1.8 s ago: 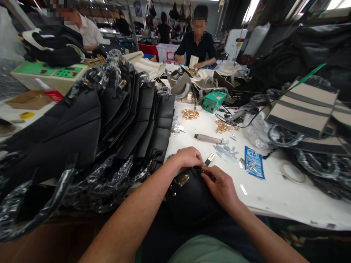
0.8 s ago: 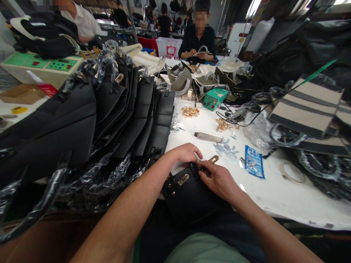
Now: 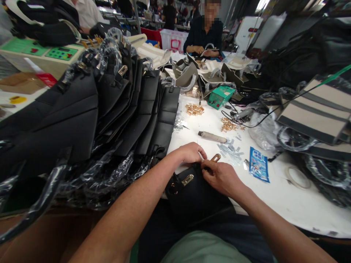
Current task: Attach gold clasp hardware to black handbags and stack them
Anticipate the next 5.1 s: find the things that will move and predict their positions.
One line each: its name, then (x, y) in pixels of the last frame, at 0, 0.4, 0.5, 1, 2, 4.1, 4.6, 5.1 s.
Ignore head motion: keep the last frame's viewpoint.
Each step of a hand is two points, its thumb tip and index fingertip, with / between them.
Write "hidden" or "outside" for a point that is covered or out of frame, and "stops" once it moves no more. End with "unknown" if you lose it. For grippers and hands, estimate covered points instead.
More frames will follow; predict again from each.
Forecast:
black handbag panel with beige lining: (196, 196) (196, 195) (196, 195) (196, 200) (220, 182) (222, 186) stops
small gold clasp: hidden hidden hidden (208, 171) (238, 161) hidden hidden (222, 168)
left hand: (201, 164)/(206, 161) (200, 163)/(206, 160) (200, 163)/(206, 160) (208, 165)/(211, 160) (218, 163)/(210, 158) unknown
right hand: (206, 171)/(202, 170) (204, 171)/(201, 169) (204, 170)/(201, 168) (213, 175)/(213, 157) (246, 164)/(240, 152) unknown

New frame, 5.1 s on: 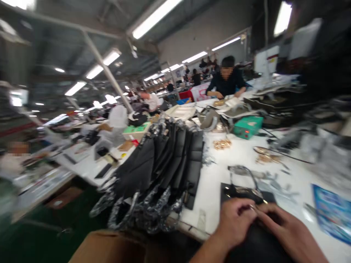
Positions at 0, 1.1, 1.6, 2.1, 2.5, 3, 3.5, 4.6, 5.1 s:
small gold clasp: (253, 207) (256, 206) (258, 206) (259, 202) (260, 201) (255, 191) (256, 193) (246, 193) (246, 195)
left hand: (257, 217)/(255, 206) (257, 210)/(258, 202) (258, 210)/(259, 203) (248, 205)/(246, 191) (235, 187)/(221, 173) (233, 185)/(241, 187) (228, 186)/(241, 189) stops
right hand: (253, 205)/(256, 208) (263, 206)/(259, 207) (263, 203)/(258, 206) (264, 204)/(258, 198) (265, 205)/(260, 200) (259, 194)/(255, 188) (258, 195)/(248, 189) (251, 197)/(240, 191) (253, 199)/(243, 195)

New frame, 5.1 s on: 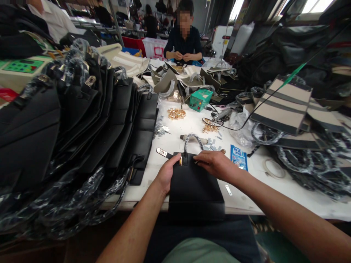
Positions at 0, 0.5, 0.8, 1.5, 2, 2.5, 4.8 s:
black handbag panel with beige lining: (195, 187) (196, 186) (195, 187) (196, 188) (196, 188) (196, 188) (306, 99)

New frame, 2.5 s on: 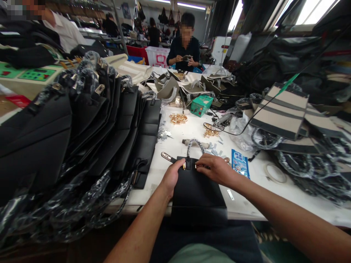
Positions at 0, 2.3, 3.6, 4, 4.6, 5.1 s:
black handbag panel with beige lining: (197, 193) (304, 105) stops
black handbag panel with wrapped handles: (33, 139) (33, 139) (161, 186) (257, 220) (235, 217) (212, 195)

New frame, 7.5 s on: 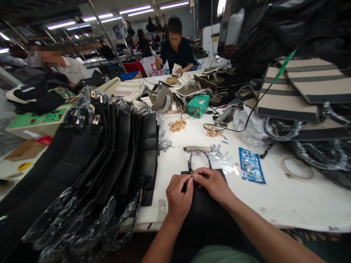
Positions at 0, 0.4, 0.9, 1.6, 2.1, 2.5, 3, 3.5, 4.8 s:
small gold clasp: (192, 174) (184, 172) (189, 173) (190, 175) (190, 175) (191, 174) (191, 174) (190, 176) (209, 180)
left hand: (190, 182)/(193, 177) (182, 177)/(185, 176) (188, 178)/(187, 168) (192, 179)/(190, 172) (192, 180)/(190, 173) (189, 178)/(190, 174) (189, 179)/(190, 176) (187, 179)/(189, 177) (199, 184)/(202, 181)
right hand: (194, 176)/(193, 179) (188, 175)/(186, 177) (192, 171)/(188, 175) (195, 177)/(191, 179) (194, 174)/(194, 182) (195, 173)/(193, 175) (194, 177)/(191, 180) (191, 180)/(189, 175) (215, 182)/(212, 180)

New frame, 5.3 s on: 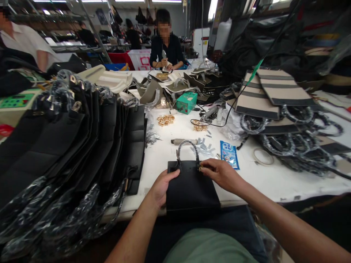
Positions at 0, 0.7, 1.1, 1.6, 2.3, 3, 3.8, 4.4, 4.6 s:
small gold clasp: (200, 169) (192, 169) (191, 168) stops
right hand: (203, 169)/(200, 168) (195, 169)/(191, 168) (193, 170)/(187, 167) (195, 171)/(189, 168) (193, 172)/(188, 171) (190, 173)/(189, 172) (189, 171)/(185, 170) stops

